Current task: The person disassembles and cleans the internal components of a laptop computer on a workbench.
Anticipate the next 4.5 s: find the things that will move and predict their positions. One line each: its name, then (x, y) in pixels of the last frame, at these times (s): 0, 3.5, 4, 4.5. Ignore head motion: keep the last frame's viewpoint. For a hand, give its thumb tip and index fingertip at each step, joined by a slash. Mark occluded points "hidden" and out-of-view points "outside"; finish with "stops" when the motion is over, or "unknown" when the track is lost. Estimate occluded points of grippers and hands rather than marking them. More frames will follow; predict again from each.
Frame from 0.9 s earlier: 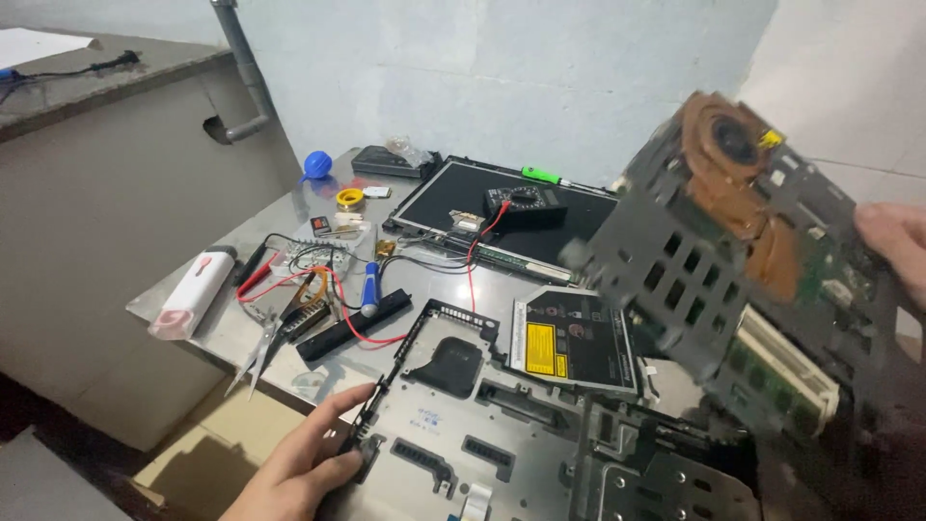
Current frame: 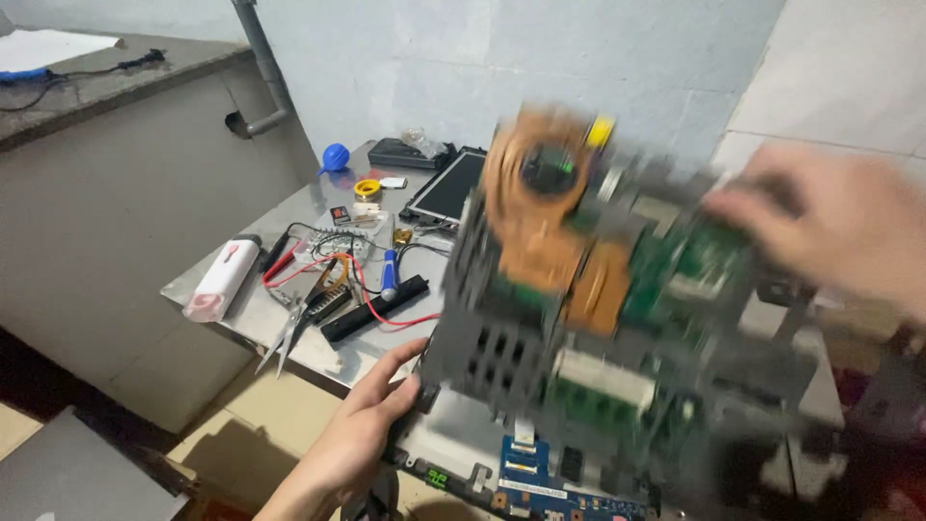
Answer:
laptop bottom case with metal lining: (470, 441) (562, 384) stops
black laptop speakers with thin wires: hidden (731, 244) (735, 224) (725, 215)
right hand: (699, 235)/(731, 247) (747, 254)/(752, 250) (745, 238)/(748, 238) (759, 222)/(761, 208)

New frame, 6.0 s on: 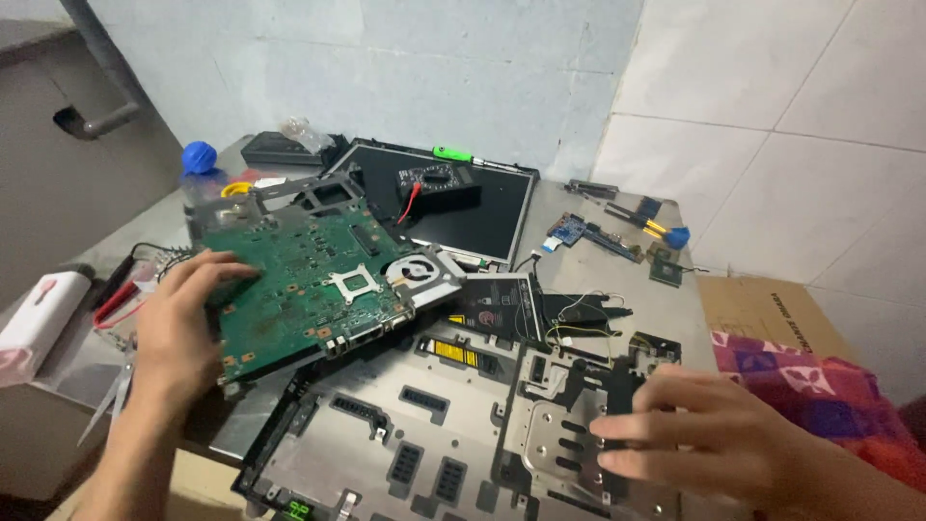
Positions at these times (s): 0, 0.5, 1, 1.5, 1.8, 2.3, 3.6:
laptop motherboard in frame with copper fan: (311, 275) (307, 273) (321, 179) (430, 408) (412, 353) (429, 374) (508, 375)
black laptop speakers with thin wires: (619, 408) (659, 319) (675, 117) (612, 159) (633, 180) (564, 204) (538, 319)
left hand: (224, 310)/(239, 267) (209, 292)/(215, 258) outside (487, 249)/(467, 258) (381, 204)/(371, 240) (248, 363)/(274, 354) (487, 339)/(491, 258)
right hand: (623, 469)/(609, 454) (665, 305)/(654, 302) (684, 102)/(676, 93) (613, 160)/(592, 153) (633, 160)/(614, 158) (569, 188)/(540, 183) (526, 272)/(524, 272)

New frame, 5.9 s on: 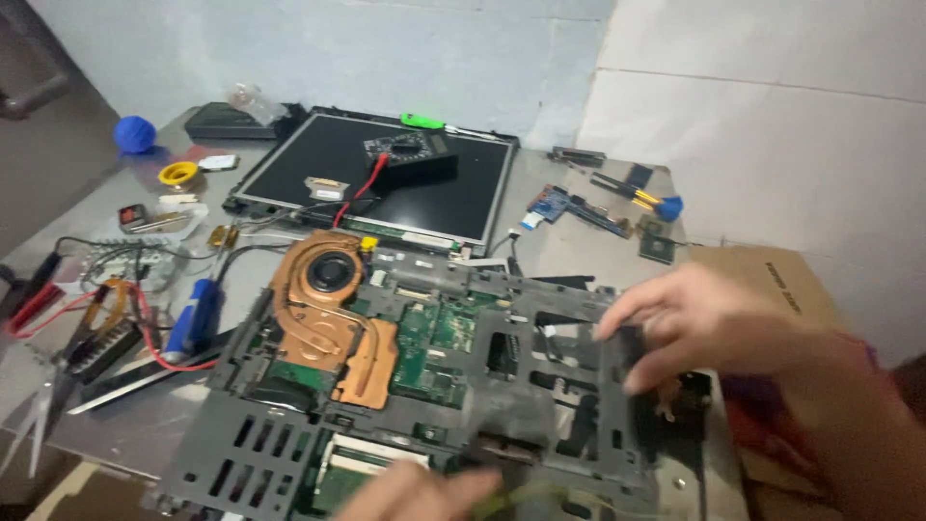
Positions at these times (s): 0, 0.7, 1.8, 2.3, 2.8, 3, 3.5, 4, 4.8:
laptop motherboard in frame with copper fan: (434, 391) (482, 414) (451, 374) (459, 374) (467, 370) (475, 381) (474, 387) (463, 389) (512, 371)
laptop bottom case with metal lining: (680, 463) (680, 463) (680, 463) (680, 463) (680, 463) (680, 463) (680, 463) (680, 463) outside
black laptop speakers with thin wires: (632, 369) (633, 406) (587, 346) (223, 497) outside (157, 409) (230, 455) (209, 262) (249, 289)
right hand: (630, 373)/(600, 337) (630, 416)/(591, 343) (606, 206)/(587, 221) (613, 228)/(603, 237) (605, 240)/(595, 240) (602, 251)/(596, 252) (553, 297)/(572, 261) (426, 279)/(466, 243) (498, 242)/(546, 263)

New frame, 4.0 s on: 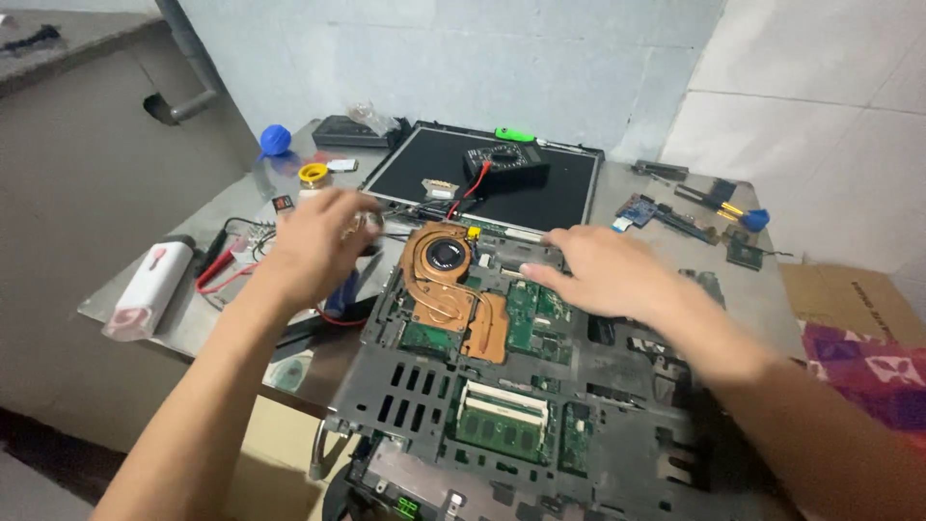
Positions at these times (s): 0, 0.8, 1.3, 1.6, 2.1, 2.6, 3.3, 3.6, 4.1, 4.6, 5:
laptop motherboard in frame with copper fan: (550, 376) (603, 360) (605, 428) (623, 420) (698, 361) (629, 401) (615, 378) (671, 360) (880, 269) (922, 308) outside
laptop bottom case with metal lining: (456, 489) (469, 489) (401, 434) (402, 401) (371, 313) (259, 142) (396, 145) (387, 143) (490, 361) (494, 372) (618, 398)
black laptop speakers with thin wires: (362, 243) (390, 265) stops
left hand: (367, 227)/(365, 205) (365, 333)/(377, 321) (402, 352)/(398, 361) (411, 352)/(410, 365) (207, 266)/(230, 289) (177, 242)/(126, 210) (265, 253)/(228, 235) (242, 247)/(237, 234) (313, 253)/(337, 257) (594, 267)/(605, 259) (754, 322)/(736, 318)
right hand: (528, 272)/(559, 246) (596, 243)/(636, 266) (596, 322)/(637, 336) (606, 321)/(638, 341) (706, 270)/(735, 290) (597, 308)/(617, 311) (589, 293)/(610, 293) (665, 271)/(691, 287) (923, 197)/outside outside outside

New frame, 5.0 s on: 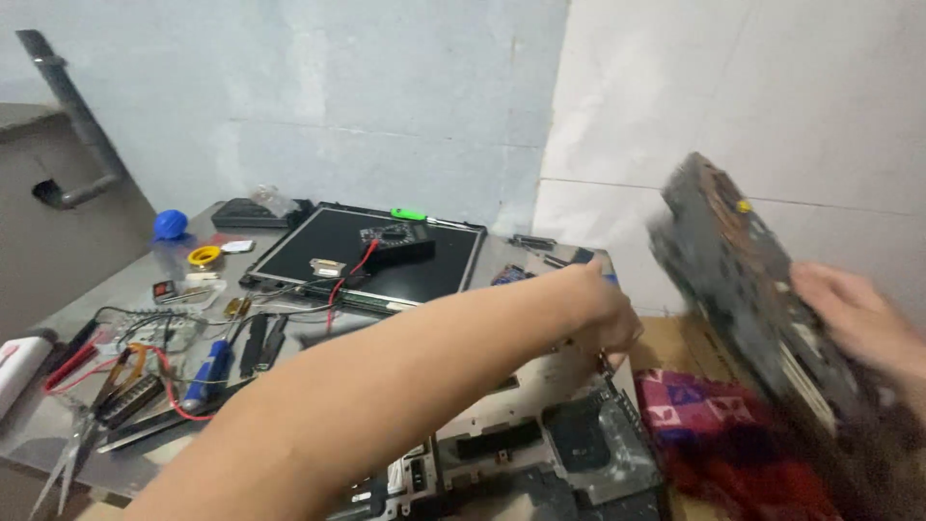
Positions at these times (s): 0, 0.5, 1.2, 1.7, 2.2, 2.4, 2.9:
laptop motherboard in frame with copper fan: (767, 311) (690, 251) (422, 318) (457, 367) (459, 401) (457, 405) (462, 411)
laptop bottom case with metal lining: (506, 441) (367, 437) stops
left hand: (592, 358)/(586, 356) (461, 258)/(455, 205) (299, 346)/(303, 309) (294, 319)/(331, 322) (343, 337)/(323, 334) (347, 339)/(319, 335) (349, 348)/(310, 351)
right hand: (792, 283)/(778, 297) (616, 315)/(596, 334) (545, 314)/(524, 317) (630, 290)/(580, 311) (583, 377)/(601, 384) (588, 381)/(611, 381) (592, 383)/(638, 384)

